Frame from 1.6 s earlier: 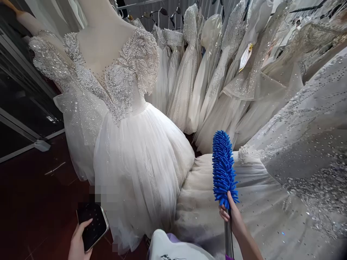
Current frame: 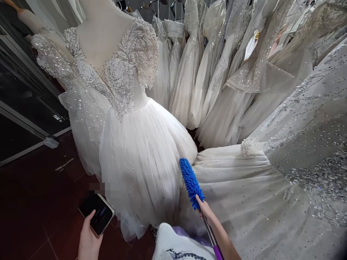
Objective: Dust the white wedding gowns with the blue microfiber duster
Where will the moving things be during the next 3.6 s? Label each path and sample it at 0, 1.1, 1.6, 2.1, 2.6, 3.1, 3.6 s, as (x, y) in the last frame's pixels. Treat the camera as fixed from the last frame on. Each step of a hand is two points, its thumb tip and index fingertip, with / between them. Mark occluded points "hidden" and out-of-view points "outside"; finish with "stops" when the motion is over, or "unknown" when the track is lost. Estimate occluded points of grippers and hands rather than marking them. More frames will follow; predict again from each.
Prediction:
blue microfiber duster: (192, 186) (230, 166) (229, 170) (222, 172) (230, 177) (221, 176) (220, 173)
black smartphone: (97, 214) (98, 213) (102, 209) (100, 211) (105, 218) (100, 222) (109, 209)
left hand: (96, 208)/(97, 206) (80, 213)/(93, 203) (84, 204)/(95, 196) (99, 201)/(98, 199) (101, 209)/(104, 204) (90, 226)/(93, 210) (97, 207)/(110, 194)
right hand: (193, 192)/(199, 204) (232, 186)/(236, 203) (231, 190)/(237, 208) (225, 192)/(230, 209) (233, 197)/(238, 218) (226, 195)/(231, 214) (225, 192)/(229, 211)

